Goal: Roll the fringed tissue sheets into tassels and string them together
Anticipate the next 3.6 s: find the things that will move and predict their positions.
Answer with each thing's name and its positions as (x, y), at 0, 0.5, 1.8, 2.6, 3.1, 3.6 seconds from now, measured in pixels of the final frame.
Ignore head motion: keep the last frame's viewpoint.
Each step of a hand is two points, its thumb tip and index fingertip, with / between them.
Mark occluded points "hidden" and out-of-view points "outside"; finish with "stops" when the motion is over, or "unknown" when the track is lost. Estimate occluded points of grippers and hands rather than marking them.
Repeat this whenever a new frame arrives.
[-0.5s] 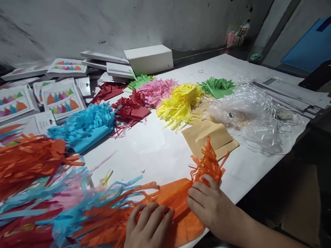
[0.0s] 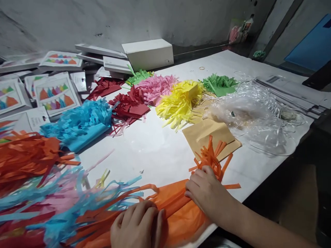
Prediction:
right hand: (185, 188)/(190, 195) (191, 189)/(189, 192) (192, 187)/(190, 190) (198, 202)/(201, 209) (185, 203)/(187, 208) (190, 193)/(189, 201)

